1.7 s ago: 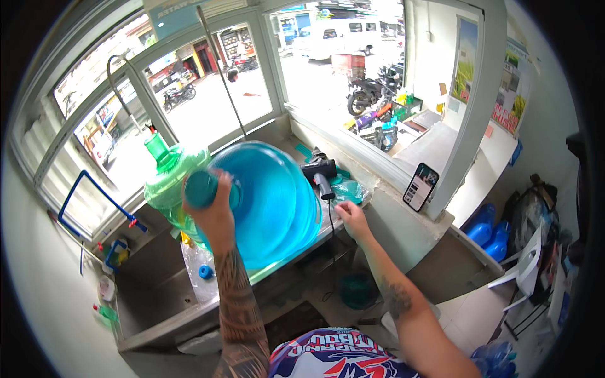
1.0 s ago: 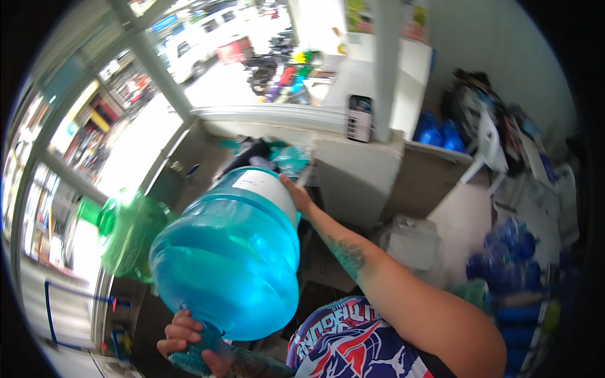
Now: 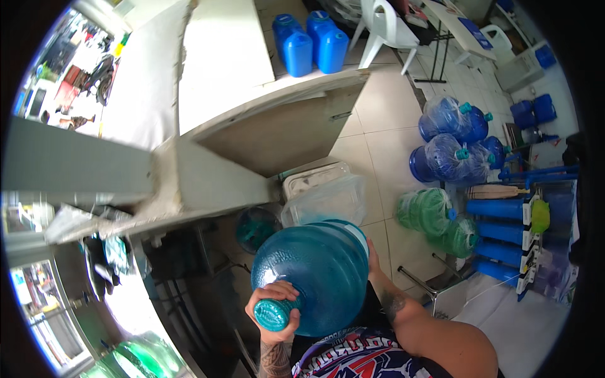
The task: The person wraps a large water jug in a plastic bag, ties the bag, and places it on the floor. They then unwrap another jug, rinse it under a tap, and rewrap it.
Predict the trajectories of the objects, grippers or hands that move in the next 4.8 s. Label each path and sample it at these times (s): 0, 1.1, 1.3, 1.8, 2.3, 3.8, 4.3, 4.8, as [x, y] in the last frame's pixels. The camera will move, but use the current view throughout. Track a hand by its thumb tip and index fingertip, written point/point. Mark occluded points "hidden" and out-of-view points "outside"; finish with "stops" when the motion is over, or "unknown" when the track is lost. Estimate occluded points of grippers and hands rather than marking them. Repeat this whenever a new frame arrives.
teal-blue water jug with white label: [310, 277] [333, 216] stops
clear plastic bag: [324, 201] [324, 201] [324, 201] [324, 201] [317, 196] [323, 180] [296, 208] [302, 210]
left hand: [297, 308]/[281, 296] [361, 245]/[339, 226] [279, 221]/[269, 211] [290, 256]/[287, 253] [285, 223]/[285, 219] [274, 216]/[273, 210] [317, 260]/[315, 245] [312, 266]/[314, 249]
right hand: [369, 238]/[355, 242] [373, 225]/[371, 233] [372, 229]/[372, 237] [361, 218]/[357, 224] [363, 209]/[361, 211] [377, 190]/[374, 185] [370, 265]/[373, 254] [346, 278]/[346, 268]

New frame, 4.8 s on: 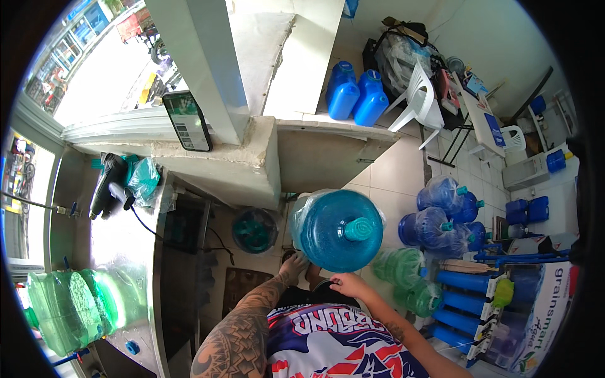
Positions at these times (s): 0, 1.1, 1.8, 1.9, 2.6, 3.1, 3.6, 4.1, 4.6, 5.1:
clear plastic bag: [302, 227] [328, 260] [331, 250] [331, 248] [344, 217] [354, 223] [334, 210] [333, 216] [330, 224] [335, 218]
left hand: [296, 275]/[303, 261] [305, 271]/[302, 270] [302, 243]/[293, 225] [301, 235]/[289, 213] [298, 207]/[280, 168] [292, 220]/[249, 163] [332, 201]/[310, 177] [295, 198]/[301, 200] [318, 239]/[312, 204] [329, 187]/[329, 185]
right hand: [330, 287]/[331, 280] [348, 281]/[351, 275] [370, 266]/[374, 262] [371, 262]/[379, 256] [390, 243]/[411, 222] [435, 240]/[463, 216] [369, 200]/[360, 190] [380, 167]/[372, 183] [361, 234]/[357, 212] [362, 176]/[349, 179]

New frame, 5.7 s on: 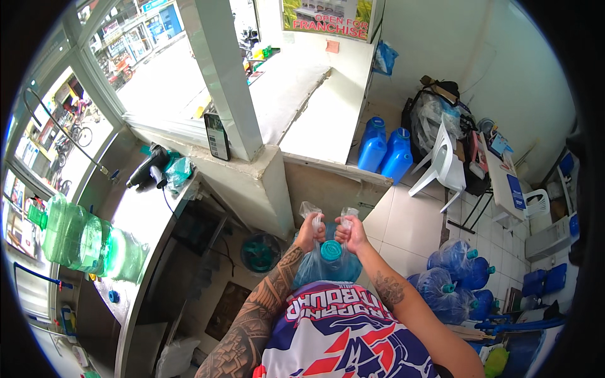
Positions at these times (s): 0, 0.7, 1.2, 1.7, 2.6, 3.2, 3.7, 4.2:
left hand: [319, 215]/[323, 219] [305, 213]/[312, 222] [322, 229]/[321, 220] [333, 223]/[334, 228] [339, 231]/[337, 231] [330, 236]/[329, 214] [330, 233]/[331, 221] [308, 244]/[309, 241]
right hand: [343, 220]/[338, 220] [347, 218]/[342, 219] [337, 219]/[334, 218] [330, 215]/[320, 228] [329, 223]/[324, 230] [330, 221]/[331, 235] [337, 222]/[336, 233] [349, 252]/[350, 254]

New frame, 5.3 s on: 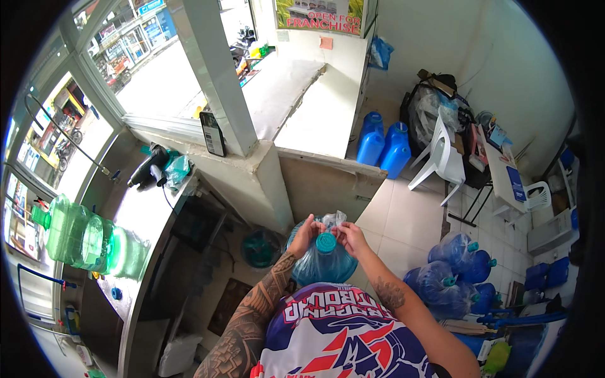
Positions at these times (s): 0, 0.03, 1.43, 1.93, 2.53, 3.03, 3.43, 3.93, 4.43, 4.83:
teal-blue water jug with white label: [322, 253] [322, 253] [322, 253] [322, 253] [322, 253] [322, 253] [318, 248] [322, 248] [330, 256] [358, 274]
clear plastic bag: [322, 248] [322, 247] [321, 245] [321, 245] [322, 244] [322, 244] [319, 245] [325, 245] [337, 252] [364, 270]
left hand: [315, 217]/[324, 231] [313, 216]/[325, 230] [320, 218]/[324, 209] [317, 218]/[319, 215] [269, 290]/[262, 287] [239, 223]/[236, 217] [234, 39]/[186, 29] [232, 48]/[193, 31] stops
right hand: [338, 225]/[337, 222] [337, 225]/[336, 223] [336, 235]/[329, 226] [338, 234]/[332, 228] [380, 288]/[386, 287] [367, 282]/[362, 271] [333, 244]/[334, 238] [343, 250]/[343, 243] [349, 264]/[352, 258] [373, 311]/[382, 304]

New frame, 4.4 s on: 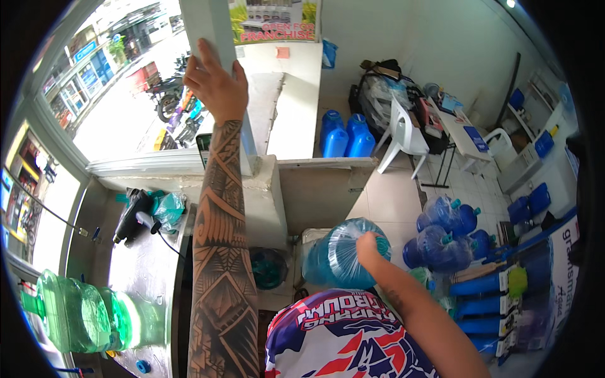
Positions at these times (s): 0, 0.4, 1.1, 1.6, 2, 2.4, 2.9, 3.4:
teal-blue water jug with white label: [350, 253] [379, 260] [411, 263] [419, 225] [408, 186] [368, 154] [325, 145] [253, 144]
clear plastic bag: [348, 249] [378, 256] [407, 262] [415, 224] [404, 187] [363, 157] [321, 149] [251, 149]
white-covered hinged counter flap: [263, 109] [263, 109] [263, 109] [263, 109] [242, 117] [228, 76] [186, 92] [166, 180]
left hand: [235, 62]/[202, 41] [234, 60]/[200, 38] [176, 79]/[136, 96] [172, 95]/[139, 119] [261, 130]/[254, 108] [240, 106]/[239, 85] [217, 103]/[204, 114] [233, 107]/[250, 109]
right hand: [368, 254]/[367, 248] [405, 286]/[409, 277] [427, 278]/[428, 276] [436, 237]/[437, 239] [425, 194]/[425, 192] [390, 156]/[388, 153] [340, 136]/[338, 135] [258, 133]/[258, 135]

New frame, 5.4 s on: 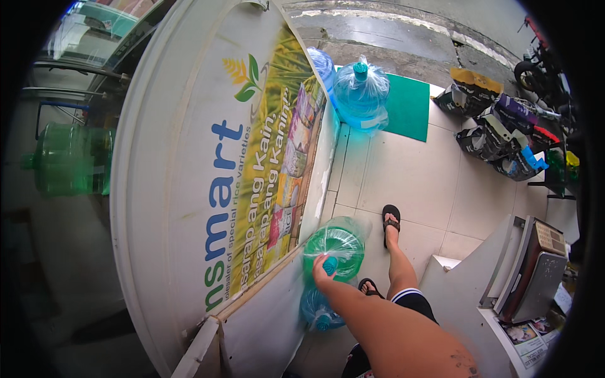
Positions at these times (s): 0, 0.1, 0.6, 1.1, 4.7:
green water jug wrapped in plastic: [335, 251] [335, 252] [361, 223] [372, 186] [364, 142]
blue water jug wrapped in plastic: [323, 307] [323, 307] [323, 307] [323, 307] [354, 214]
right hand: [334, 269]/[323, 261] [338, 266]/[329, 257] [396, 231]/[395, 220] [409, 203]/[405, 214] [366, 229]/[355, 237]

